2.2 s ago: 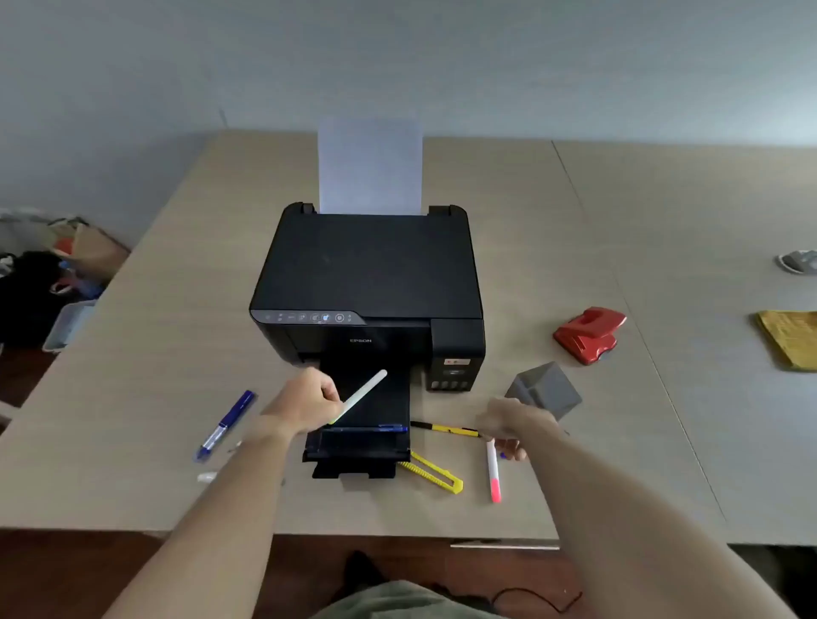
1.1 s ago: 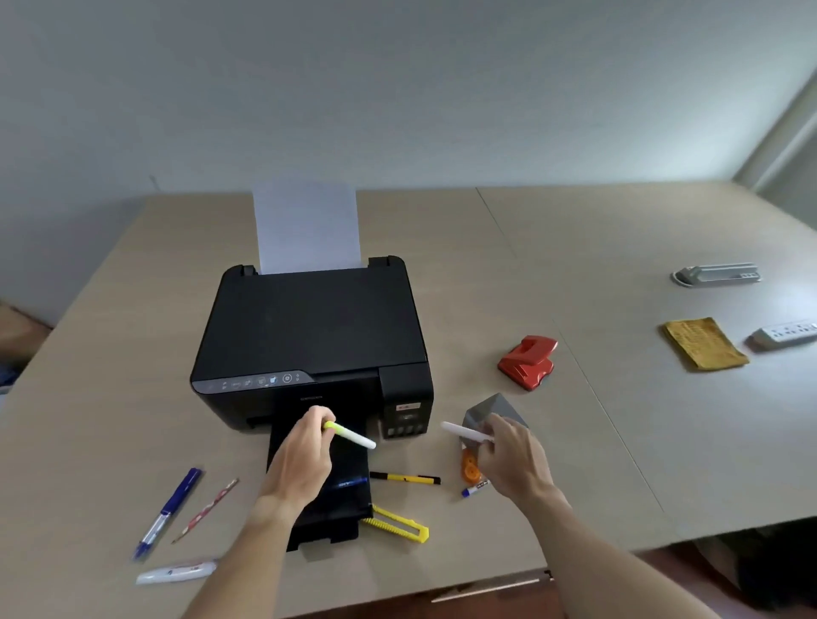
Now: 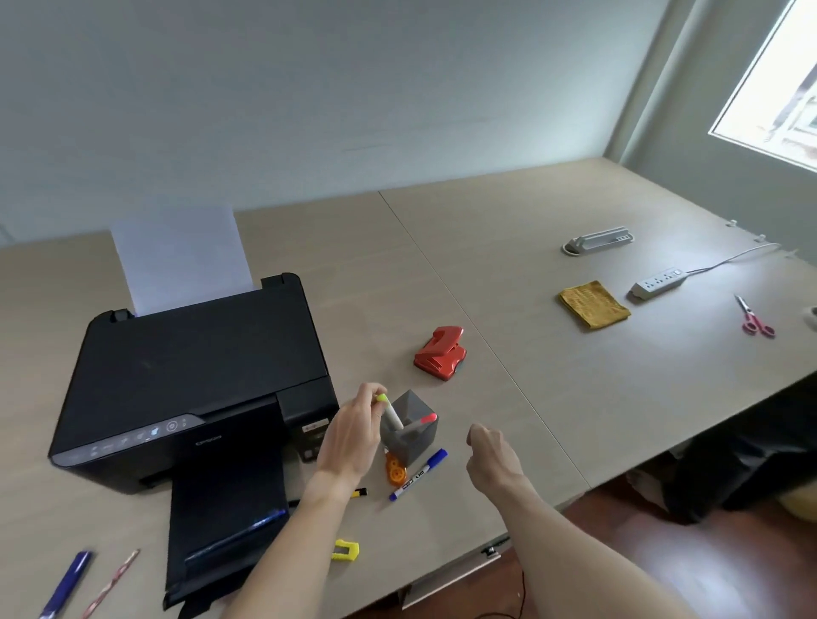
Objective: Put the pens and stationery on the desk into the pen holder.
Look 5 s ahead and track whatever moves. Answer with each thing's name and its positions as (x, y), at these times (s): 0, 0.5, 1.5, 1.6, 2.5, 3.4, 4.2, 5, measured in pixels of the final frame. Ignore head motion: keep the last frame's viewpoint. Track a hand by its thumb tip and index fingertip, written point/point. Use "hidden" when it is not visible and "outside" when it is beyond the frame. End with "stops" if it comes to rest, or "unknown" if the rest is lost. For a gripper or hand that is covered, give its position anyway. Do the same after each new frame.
white highlighter with yellow cap: (391, 412) (418, 416) (418, 416) (418, 416) hidden hidden hidden hidden
slim whiteboard marker with blue cap: (419, 475) (419, 475) (461, 406) (445, 395) (409, 434) stops
yellow utility knife: (342, 550) (342, 550) (377, 527) (379, 520) (402, 375) (419, 419) stops
orange correction tape: (396, 470) (396, 470) (396, 470) (396, 470) (396, 470) (396, 470) (435, 491) (402, 413)
yellow and black pen: (356, 493) (356, 493) (356, 493) (356, 493) (356, 493) hidden (347, 501) (362, 421)
left hand: (383, 397)/(385, 395) (364, 450)/(370, 451) (370, 529)/(370, 516) (371, 523)/(373, 510) (403, 384)/(397, 364) (362, 444)/(368, 449) (327, 497)/(333, 479) (337, 442)/(351, 422)
right hand: (492, 458)/(477, 447) (464, 489)/(451, 468) (458, 415)/(455, 407) (441, 401)/(440, 393) (478, 464)/(470, 467) (411, 488)/(420, 488) (428, 496)/(439, 489) (418, 426)/(415, 396)

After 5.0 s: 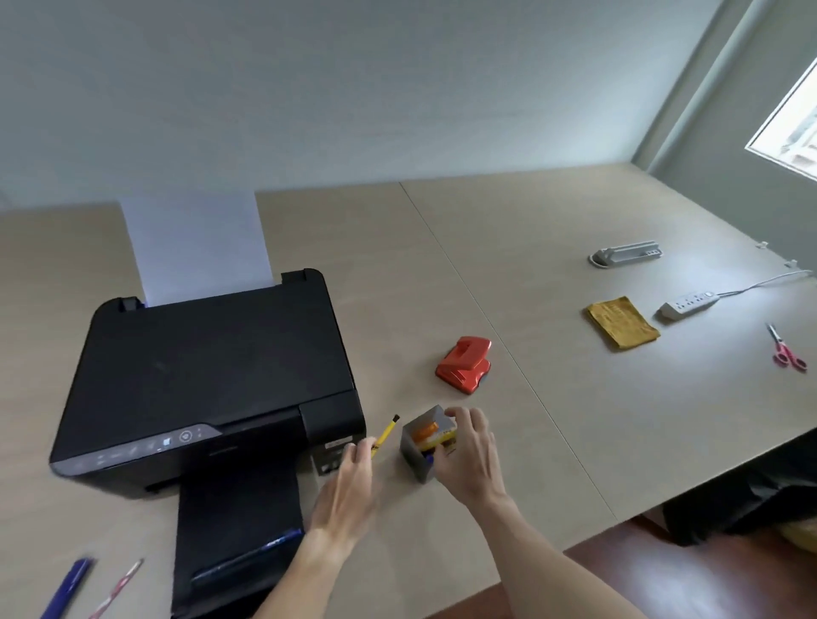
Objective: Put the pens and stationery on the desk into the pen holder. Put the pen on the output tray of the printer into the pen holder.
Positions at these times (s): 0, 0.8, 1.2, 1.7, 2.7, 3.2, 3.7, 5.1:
yellow and black pen: (383, 437) (429, 425) stops
blue ballpoint pen: (246, 555) (246, 555) (246, 555) (247, 557) (319, 505) (402, 479) (457, 435) (474, 440)
red and white striped pencil: (117, 588) (117, 588) (117, 588) (84, 613) (109, 569) (254, 507) hidden (403, 455)
left hand: (361, 464)/(376, 441) (424, 426)/(430, 407) (304, 495)/(311, 505) outside/(110, 599) (127, 556)/(132, 554) (250, 494)/(257, 487) (254, 482)/(238, 457) (392, 467)/(406, 454)
right hand: (447, 452)/(445, 417) (463, 509)/(461, 520) (389, 499)/(390, 512) (263, 551)/(263, 537) (339, 496)/(336, 501) (412, 480)/(415, 487) (487, 433)/(477, 427) (502, 458)/(498, 485)

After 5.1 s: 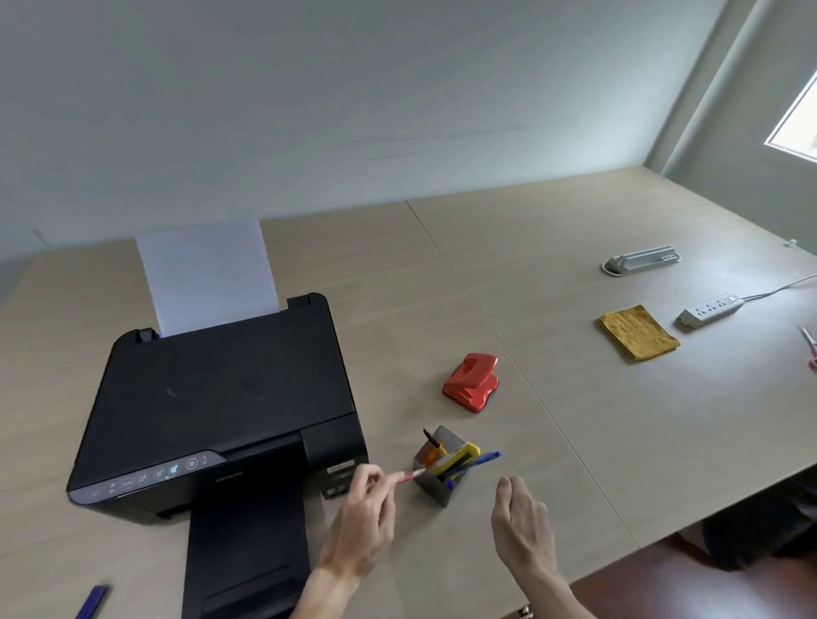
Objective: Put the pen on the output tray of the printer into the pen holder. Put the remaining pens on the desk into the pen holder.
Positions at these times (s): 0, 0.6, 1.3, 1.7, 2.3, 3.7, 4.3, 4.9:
red and white striped pencil: (403, 479) (434, 453) (441, 480) (441, 480) hidden hidden hidden hidden
thick blue pen with white label: (91, 604) (91, 604) (91, 604) (91, 604) outside (413, 451) (424, 455) (450, 465)
white correction pen: outside outside outside outside outside (452, 446) (447, 466) (455, 470)
left hand: (393, 490)/(407, 478) (424, 453)/(435, 429) (326, 533)/(329, 554) outside outside (387, 448)/(397, 445) (410, 442)/(412, 437) (433, 463)/(436, 447)
right hand: (507, 480)/(503, 509) (508, 494)/(510, 513) (400, 538)/(409, 558) (214, 610)/(229, 615) outside (483, 435)/(476, 433) (468, 471)/(457, 459) (464, 518)/(475, 474)

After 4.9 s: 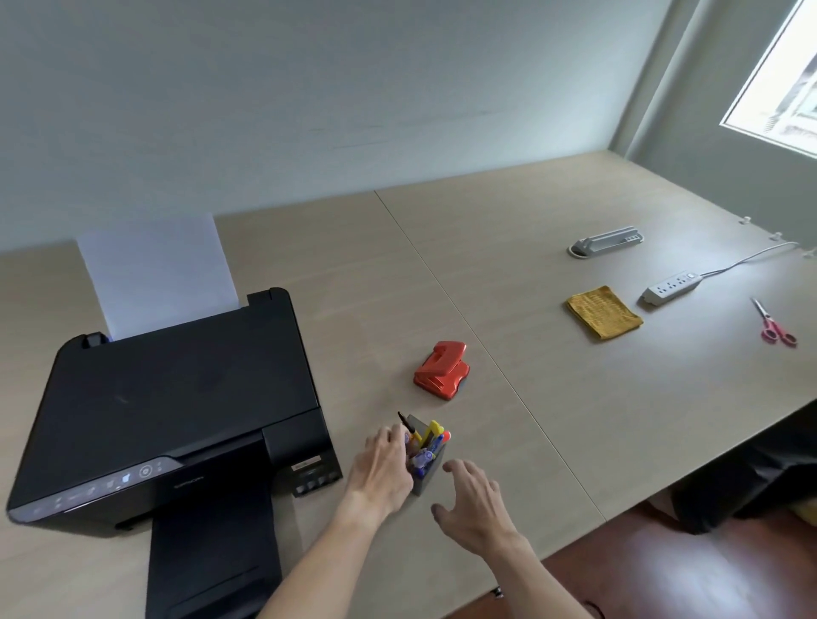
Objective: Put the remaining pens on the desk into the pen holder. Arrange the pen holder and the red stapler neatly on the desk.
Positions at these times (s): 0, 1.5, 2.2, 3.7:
thick blue pen with white label: (416, 454) hidden (333, 289) (333, 289)
gray square pen holder: (423, 457) (391, 386) (352, 340) (349, 325)
red hole-punch stapler: (442, 369) (442, 369) (426, 351) (384, 318)
left hand: (400, 453)/(404, 437) (370, 394)/(363, 362) (334, 342)/(329, 316) (329, 335)/(319, 299)
right hand: (433, 506)/(444, 461) (456, 365)/(452, 358) (429, 351)/(430, 336) (390, 308)/(405, 293)

